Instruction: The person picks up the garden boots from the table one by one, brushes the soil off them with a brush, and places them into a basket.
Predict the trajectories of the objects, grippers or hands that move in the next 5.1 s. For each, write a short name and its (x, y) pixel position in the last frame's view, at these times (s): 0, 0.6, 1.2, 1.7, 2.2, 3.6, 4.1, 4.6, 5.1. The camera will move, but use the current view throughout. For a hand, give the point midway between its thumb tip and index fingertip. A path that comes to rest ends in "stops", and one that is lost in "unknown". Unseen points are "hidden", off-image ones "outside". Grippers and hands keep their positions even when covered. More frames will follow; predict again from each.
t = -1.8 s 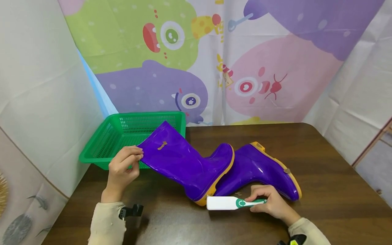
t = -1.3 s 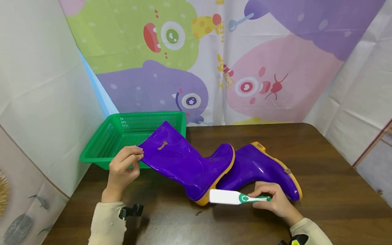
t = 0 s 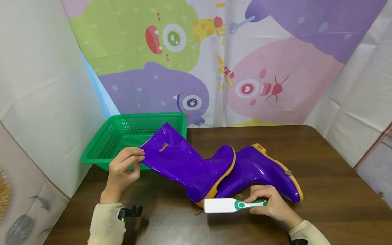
white and green scrub brush: (233, 205) (228, 197) (211, 171) (196, 156) (186, 147) (177, 155) (190, 148) (177, 153) (188, 150)
right hand: (243, 203) (238, 193) (223, 169) (207, 156) (196, 149) (190, 155) (199, 151) (189, 154) (197, 151)

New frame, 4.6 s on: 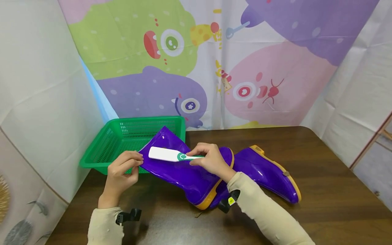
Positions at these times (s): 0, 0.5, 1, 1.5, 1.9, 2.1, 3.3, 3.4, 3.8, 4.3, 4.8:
white and green scrub brush: (176, 156) (187, 152) (177, 157) (190, 150) (182, 148) (175, 156) (197, 158) (203, 156) (212, 154) (230, 158) (239, 153)
right hand: (188, 157) (196, 154) (188, 157) (199, 152) (192, 152) (187, 158) (206, 160) (212, 159) (221, 158) (237, 162) (245, 157)

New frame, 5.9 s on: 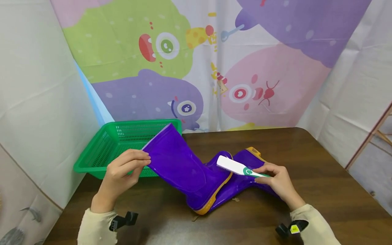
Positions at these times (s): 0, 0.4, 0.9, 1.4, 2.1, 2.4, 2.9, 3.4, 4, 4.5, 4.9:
purple rubber boot with yellow sole: (188, 171) (192, 171) (200, 171) (210, 166) (215, 160) (207, 151) (190, 126) (162, 117) (136, 114) (137, 128) (139, 131)
white and green scrub brush: (242, 169) (245, 174) (251, 176) (257, 176) (260, 175) (259, 175) stops
left hand: (149, 162) (156, 160) (176, 153) (197, 137) (208, 103) (197, 92) (175, 71) (144, 53) (116, 64) (126, 89) (125, 93)
right hand: (249, 173) (252, 177) (259, 180) (264, 181) stops

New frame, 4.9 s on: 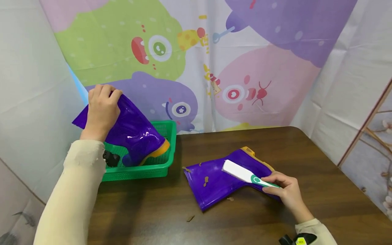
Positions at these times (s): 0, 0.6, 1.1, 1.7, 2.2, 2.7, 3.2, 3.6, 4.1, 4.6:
purple rubber boot with yellow sole: (133, 133) (116, 139) (136, 142) (136, 140) (137, 139) (138, 135) (143, 132) (146, 130) stops
left hand: (118, 96) (112, 104) (143, 114) (150, 112) (152, 112) (156, 118) (153, 128) (154, 135) (155, 134) (158, 132)

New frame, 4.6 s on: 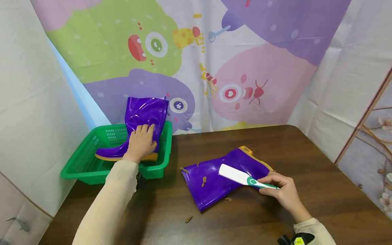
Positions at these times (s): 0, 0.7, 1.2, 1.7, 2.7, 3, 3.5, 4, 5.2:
purple rubber boot with yellow sole: (232, 182) (232, 182) (232, 182) (232, 182) (232, 182) (232, 181) (232, 182) (232, 181) (223, 164)
white and green scrub brush: (246, 178) (246, 178) (246, 178) (246, 179) (246, 179) (246, 179) (246, 179) (246, 178) (235, 153)
left hand: (155, 132) (172, 140) (188, 154) (189, 167) (192, 171) (191, 170) (194, 171) (194, 170) (180, 141)
right hand: (254, 182) (254, 182) (254, 182) (254, 183) (254, 183) (254, 183) (254, 183) (255, 183) (243, 159)

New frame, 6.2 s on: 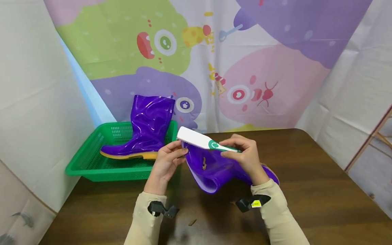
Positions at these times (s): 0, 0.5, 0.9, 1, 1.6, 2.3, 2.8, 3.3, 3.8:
purple rubber boot with yellow sole: (228, 167) (228, 166) (227, 166) (227, 166) (228, 166) (228, 166) (228, 167) (221, 169) (220, 167)
white and green scrub brush: (207, 142) (212, 143) (225, 140) (228, 138) (212, 144) (229, 139) (225, 152) (220, 158) (226, 152)
left hand: (183, 146) (183, 146) (182, 145) (181, 145) (182, 146) (182, 145) (180, 145) (174, 143) (174, 144)
right hand: (218, 147) (221, 148) (233, 145) (235, 144) (223, 148) (237, 145) (235, 153) (230, 157) (234, 153)

